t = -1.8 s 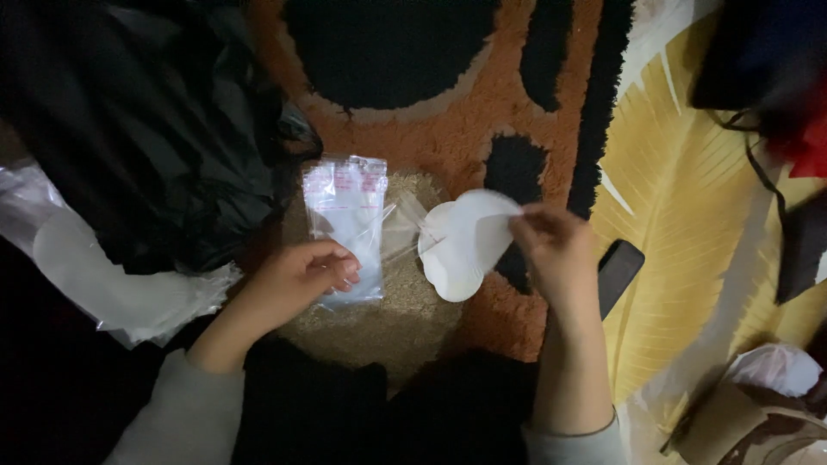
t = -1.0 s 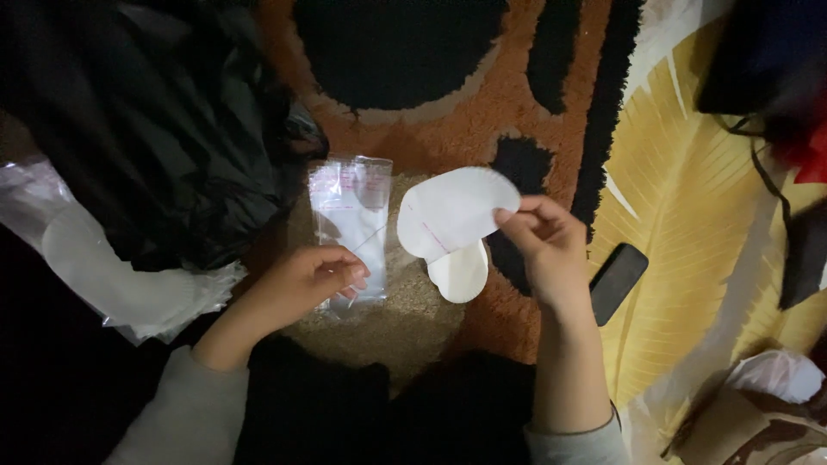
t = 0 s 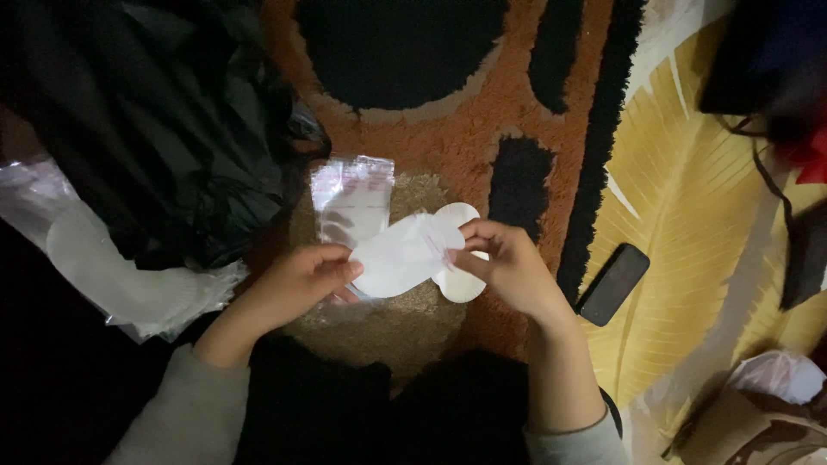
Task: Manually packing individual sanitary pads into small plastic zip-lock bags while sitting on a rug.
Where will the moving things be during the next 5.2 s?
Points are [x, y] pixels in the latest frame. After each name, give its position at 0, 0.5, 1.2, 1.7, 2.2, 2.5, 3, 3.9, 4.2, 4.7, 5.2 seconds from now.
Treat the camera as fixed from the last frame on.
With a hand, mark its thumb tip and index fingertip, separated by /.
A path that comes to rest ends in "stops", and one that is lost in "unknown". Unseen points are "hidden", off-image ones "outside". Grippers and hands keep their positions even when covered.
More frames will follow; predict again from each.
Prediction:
white oval pad: [404, 254] [409, 283] [400, 300] [396, 291] [395, 280] [392, 287] [395, 270] [379, 274] [380, 275] [276, 271] [103, 254]
small clear plastic bag: [393, 260] [401, 285] [396, 300] [393, 291] [392, 280] [390, 287] [388, 272] [379, 277] [378, 277] [279, 256] [92, 240]
left hand: [358, 268]/[365, 273] [369, 288]/[367, 294] [369, 286]/[372, 295] [369, 284]/[365, 293] [363, 277]/[358, 288] [365, 275]/[362, 286] [352, 254]/[355, 247] [343, 247]/[342, 245] [348, 257]/[353, 243] [219, 337]/[207, 294] [84, 351]/[50, 321]
right hand: [448, 259]/[447, 249] [432, 277]/[422, 249] [402, 294]/[399, 263] [413, 278]/[414, 257] [425, 272]/[423, 253] [422, 270]/[428, 252] [427, 266]/[430, 244] [423, 272]/[425, 259] [424, 271]/[432, 260] [456, 262]/[454, 228] [587, 344]/[583, 294]

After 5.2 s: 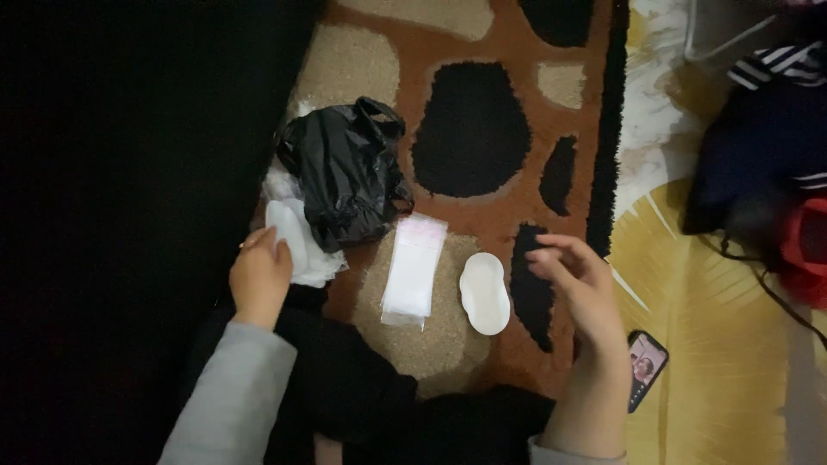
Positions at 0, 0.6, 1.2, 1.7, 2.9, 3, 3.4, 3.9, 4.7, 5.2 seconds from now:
left hand: [282, 245]/[273, 231] [298, 253]/[291, 225] [311, 256]/[297, 231] [315, 252]/[306, 229] [417, 367]/[359, 309] stops
right hand: [537, 254]/[538, 236] [761, 345]/[760, 341] [719, 314]/[720, 310] [719, 321]/[719, 314] [643, 393]/[640, 390] [638, 392]/[639, 391] [639, 387]/[641, 394] [648, 383]/[642, 393] [637, 386]/[639, 390] [640, 389]/[642, 392]

